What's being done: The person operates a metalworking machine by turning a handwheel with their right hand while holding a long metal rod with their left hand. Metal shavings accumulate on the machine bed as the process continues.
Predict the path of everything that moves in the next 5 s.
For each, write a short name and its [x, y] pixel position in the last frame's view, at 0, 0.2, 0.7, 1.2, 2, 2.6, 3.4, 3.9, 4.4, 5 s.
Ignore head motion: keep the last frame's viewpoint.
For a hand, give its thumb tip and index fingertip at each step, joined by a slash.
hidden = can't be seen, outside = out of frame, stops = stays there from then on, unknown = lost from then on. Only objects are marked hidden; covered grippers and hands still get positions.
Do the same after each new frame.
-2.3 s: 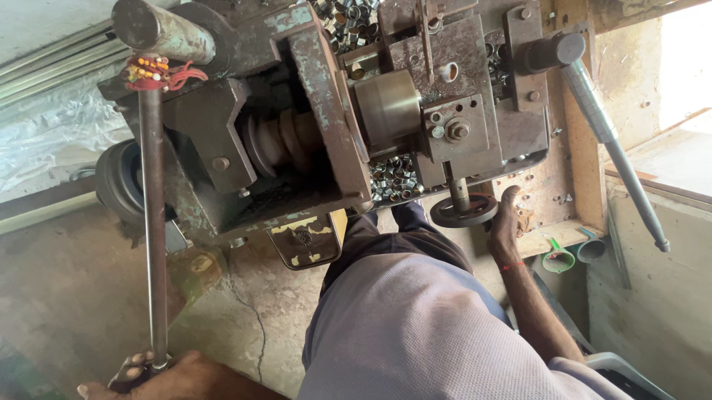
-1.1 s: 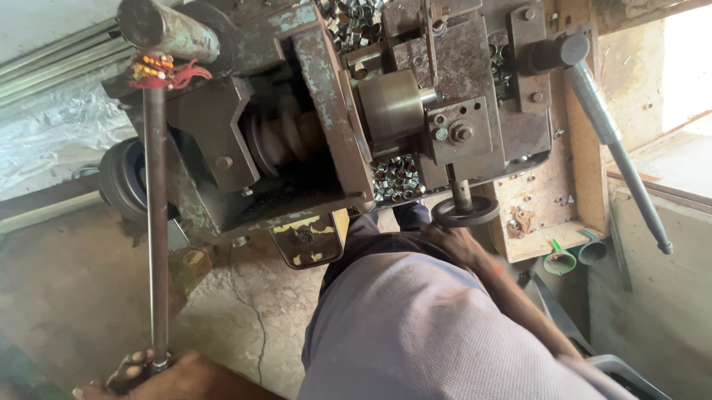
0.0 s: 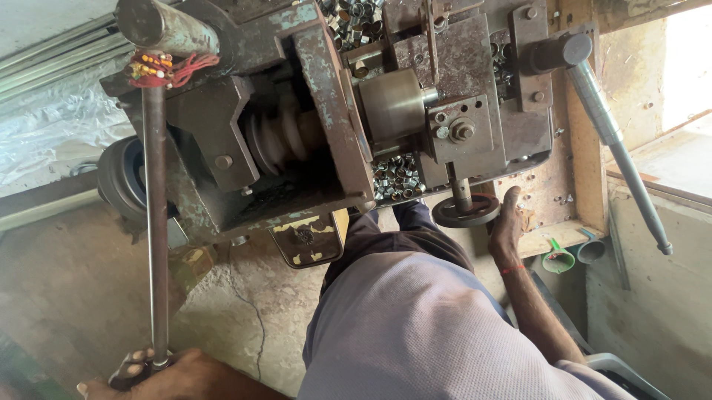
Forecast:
left hand: [92, 385]/[106, 370] [84, 384]/[107, 370] [97, 385]/[112, 371] [153, 372]/[112, 389] [89, 393]/[114, 380] [95, 392]/[106, 376] [107, 389]/[110, 380] [149, 359]/[114, 383] [91, 389]/[125, 380] [94, 393]/[122, 383]
right hand: [520, 190]/[485, 206] [520, 189]/[480, 201] [441, 226]/[439, 224] [449, 223]/[447, 223] [462, 227]/[454, 229] [523, 193]/[485, 200] [474, 215]/[470, 217] [471, 221]/[463, 215] [456, 222]/[459, 220] [527, 195]/[486, 204]

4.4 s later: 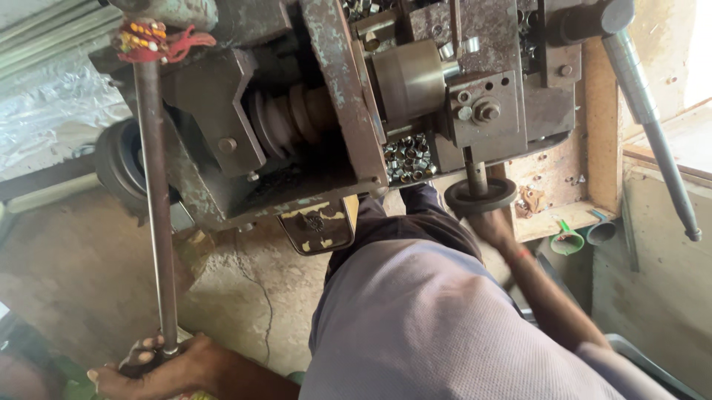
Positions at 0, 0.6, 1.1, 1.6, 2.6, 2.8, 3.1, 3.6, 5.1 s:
left hand: [94, 375]/[128, 365] [96, 379]/[125, 368] [97, 376]/[112, 361] [116, 362]/[113, 365] [93, 377]/[116, 367] [116, 371]/[102, 374] [92, 379]/[121, 368] stops
right hand: [463, 203]/[466, 200] [540, 174]/[495, 184] [482, 204]/[474, 218] [460, 218]/[456, 216] [509, 193]/[484, 201] [537, 175]/[494, 186] [538, 174]/[494, 183] [513, 188]/[485, 194] [472, 211]/[465, 218]

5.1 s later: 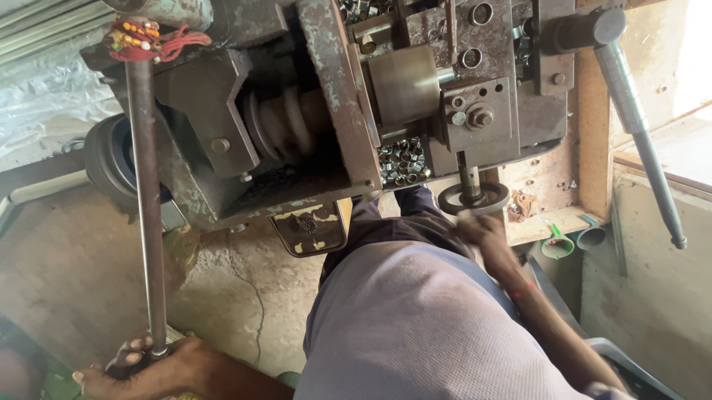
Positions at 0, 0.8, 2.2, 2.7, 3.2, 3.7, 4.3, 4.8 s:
left hand: [80, 374]/[109, 365] [84, 376]/[106, 365] [80, 374]/[109, 360] [79, 374]/[111, 369] [83, 374]/[112, 361] [81, 378]/[109, 366] [137, 356]/[109, 369] [96, 374]/[79, 378]
right hand: [467, 213]/[460, 220] [527, 175]/[485, 185] [482, 206]/[477, 194] [528, 182]/[488, 190] [530, 177]/[486, 187] [448, 206]/[449, 209] [475, 205]/[468, 199] [441, 218]/[441, 224]

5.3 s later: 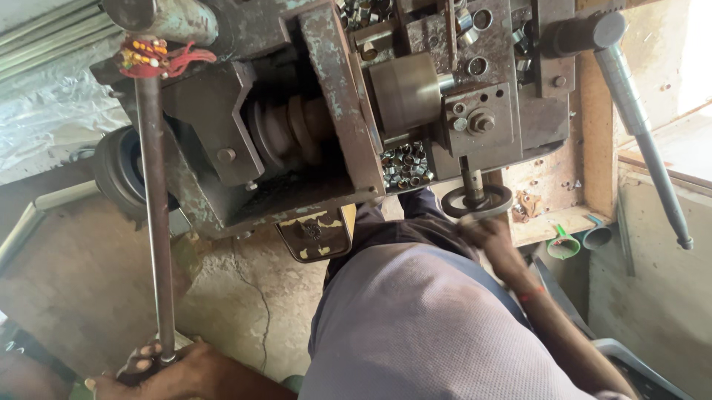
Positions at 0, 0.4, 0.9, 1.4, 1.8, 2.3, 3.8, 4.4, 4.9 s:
long metal lever rod: [159, 217] [159, 214] [159, 211] [160, 207] [166, 200] [157, 203] [163, 208] stops
left hand: [97, 374]/[120, 368] [96, 375]/[129, 370] [96, 375]/[123, 364] [134, 364]/[113, 364] [138, 359]/[125, 354] [94, 377]/[124, 366] [102, 375]/[102, 361] [104, 376]/[113, 362] [97, 374]/[123, 366]
right hand: [470, 217]/[463, 223] [536, 178]/[492, 187] [523, 185]/[488, 195] [499, 213]/[488, 219] [474, 206]/[471, 195] [472, 204]/[470, 197] [484, 204]/[479, 201] [462, 212]/[463, 210] [467, 217]/[460, 223]

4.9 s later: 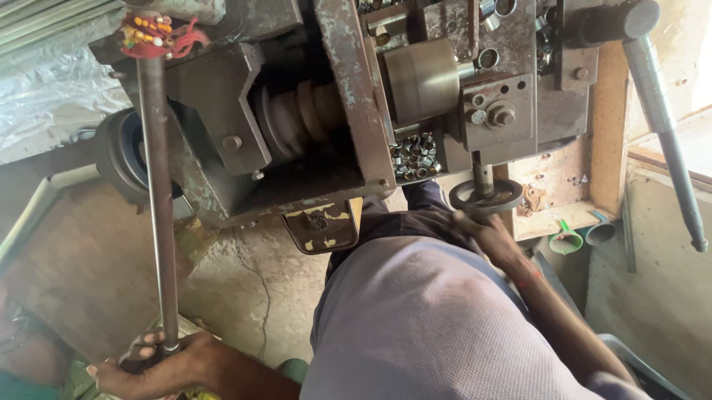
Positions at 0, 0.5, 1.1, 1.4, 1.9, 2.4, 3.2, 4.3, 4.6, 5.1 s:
left hand: [94, 371]/[121, 362] [94, 375]/[116, 360] [98, 373]/[125, 362] [95, 374]/[123, 365] [114, 382]/[131, 359] [91, 375]/[123, 366] [95, 372]/[122, 360] [163, 345]/[114, 375] [95, 374]/[126, 364] [94, 378]/[123, 361]
right hand: [471, 211]/[463, 216] [543, 175]/[500, 182] [507, 196]/[486, 203] [482, 189]/[481, 188] [484, 202]/[474, 194] [478, 203]/[474, 195] [541, 174]/[500, 181] [478, 204]/[470, 199] [463, 218]/[461, 217] [517, 193]/[486, 203]

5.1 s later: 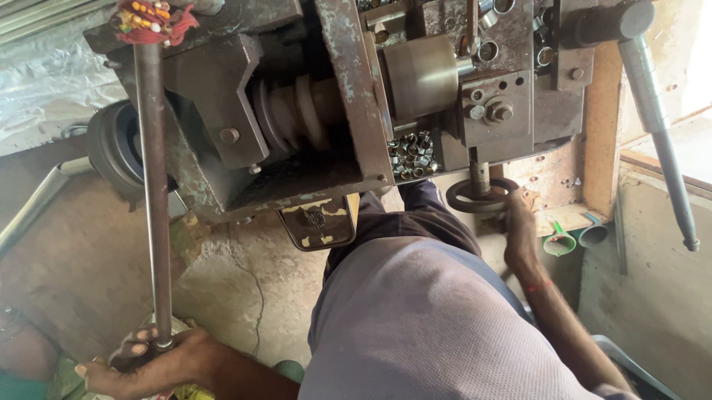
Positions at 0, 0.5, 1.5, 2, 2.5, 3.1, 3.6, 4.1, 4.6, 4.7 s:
left hand: [85, 373]/[115, 357] [82, 371]/[114, 359] [144, 337]/[96, 366] [84, 372]/[114, 357] [85, 372]/[116, 359] [85, 371]/[112, 355] [89, 374]/[114, 355] [147, 340]/[97, 373] [83, 373]/[113, 358] [83, 378]/[109, 357]
right hand: [513, 192]/[482, 202] [540, 174]/[495, 180] [456, 213]/[448, 207] [489, 213]/[487, 196] [534, 185]/[496, 185] [538, 172]/[492, 180] [448, 203]/[452, 206] [460, 206]/[456, 203] [491, 208]/[483, 200] [476, 205]/[472, 196]

